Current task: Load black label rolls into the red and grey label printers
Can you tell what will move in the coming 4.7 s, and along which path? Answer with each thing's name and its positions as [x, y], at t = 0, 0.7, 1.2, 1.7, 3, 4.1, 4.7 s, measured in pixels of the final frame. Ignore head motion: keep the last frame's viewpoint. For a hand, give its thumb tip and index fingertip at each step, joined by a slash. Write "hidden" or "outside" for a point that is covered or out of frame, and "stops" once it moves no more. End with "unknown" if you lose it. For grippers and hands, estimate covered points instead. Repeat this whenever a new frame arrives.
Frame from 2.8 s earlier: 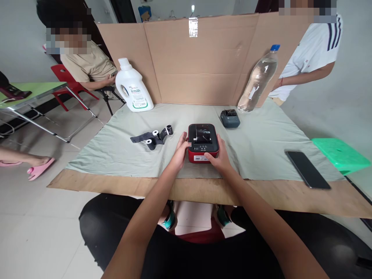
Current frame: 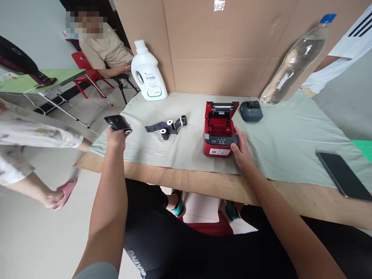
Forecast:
red label printer: [220, 136] [221, 134] [220, 135] hidden [216, 134] [221, 134] [215, 127]
black label roll: [120, 125] [132, 124] [130, 123] [128, 127] [136, 124] [139, 124] [139, 124]
black label roll with white core: [170, 126] [170, 126] [170, 126] [170, 126] [170, 126] [165, 117] [178, 137]
left hand: [129, 121]/[122, 124] [126, 120]/[130, 123] [130, 120]/[128, 121] [129, 122]/[129, 125] [140, 124]/[138, 124] [169, 122]/[169, 117] [179, 141]/[176, 134]

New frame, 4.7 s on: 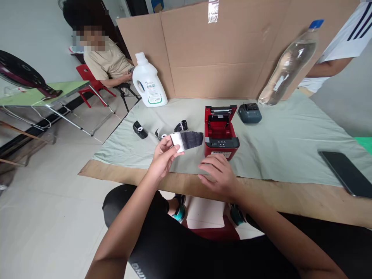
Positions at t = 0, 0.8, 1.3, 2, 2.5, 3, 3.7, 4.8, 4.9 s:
black label roll with white core: [179, 142] [221, 141] [217, 131] [218, 133] hidden hidden hidden hidden hidden
left hand: [181, 145]/[178, 139] [211, 174]/[206, 153] [219, 151]/[221, 149] [218, 143]/[220, 143] [218, 140]/[220, 140] [219, 121]/[220, 125] [207, 134]/[206, 119] unknown
right hand: [201, 174]/[198, 171] [222, 145]/[219, 137] [220, 131]/[217, 129] [239, 107]/[236, 108] [229, 131]/[227, 118] [231, 133]/[226, 119] [231, 134]/[227, 119] [233, 134]/[227, 123] [233, 134]/[227, 123]

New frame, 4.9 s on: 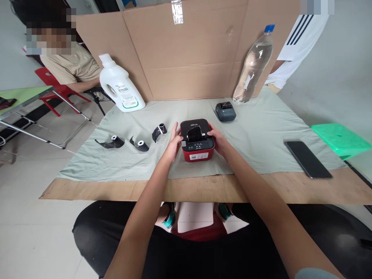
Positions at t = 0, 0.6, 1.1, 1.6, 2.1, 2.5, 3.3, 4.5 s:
red label printer: [197, 141] [197, 141] [196, 111] stops
grey label printer: [225, 112] [225, 112] [225, 112] [221, 111] [219, 125] [203, 145] [202, 154] [203, 155]
right hand: [207, 134]/[202, 123] [203, 143]/[203, 127] [195, 113]/[199, 100] [210, 110]/[221, 98] [215, 131]/[229, 114] [197, 154]/[212, 135] [197, 163]/[210, 143] [201, 169]/[212, 147]

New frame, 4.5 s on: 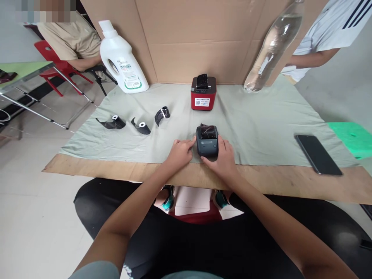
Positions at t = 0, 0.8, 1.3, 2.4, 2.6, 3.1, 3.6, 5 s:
left hand: [187, 150]/[196, 139] [195, 153]/[196, 133] [197, 156]/[197, 133] [195, 158]/[198, 135] [196, 158]/[198, 135] [195, 159]/[195, 135] [195, 157]/[197, 136] [200, 150]/[199, 133]

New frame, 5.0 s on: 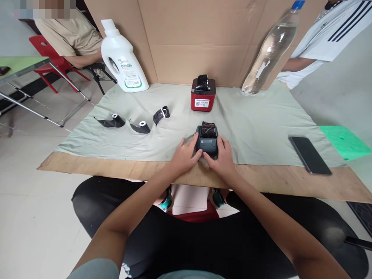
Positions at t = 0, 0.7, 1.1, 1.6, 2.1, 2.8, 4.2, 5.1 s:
grey label printer: [207, 142] [208, 143] [209, 140] [207, 140] [207, 139] [203, 134] stops
black label roll: hidden hidden [209, 135] [208, 132] [208, 128] [152, 118] [158, 121] [139, 113]
left hand: [199, 149]/[199, 133] [205, 148]/[206, 136] [203, 151]/[208, 145] [202, 151]/[208, 145] [197, 145]/[201, 137] [151, 119]/[153, 113] [157, 124]/[154, 122] [166, 137]/[165, 137]
right hand: [204, 152]/[216, 134] [209, 147]/[215, 132] [228, 122]/[215, 119] [211, 127]/[208, 127] [213, 131]/[210, 126] [151, 111]/[157, 116] [158, 119]/[157, 115] [132, 111]/[133, 106]

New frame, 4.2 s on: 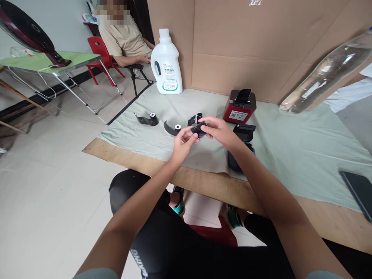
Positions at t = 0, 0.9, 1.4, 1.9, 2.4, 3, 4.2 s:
black label roll: [176, 130] [176, 130] [180, 133] [248, 135] [248, 144] [248, 145] [245, 149]
black label roll: [198, 129] [174, 116] stops
left hand: [200, 133]/[194, 129] [203, 146]/[201, 146] [202, 147]/[202, 150] [213, 160]/[212, 156] [224, 166]/[232, 156] [240, 165]/[238, 146] [240, 184]/[247, 188]
right hand: [201, 128]/[198, 123] [170, 114]/[170, 109] [182, 133]/[182, 134] [253, 132]/[246, 130] [249, 140]/[247, 136] [249, 138]/[246, 145] [244, 150]/[242, 145]

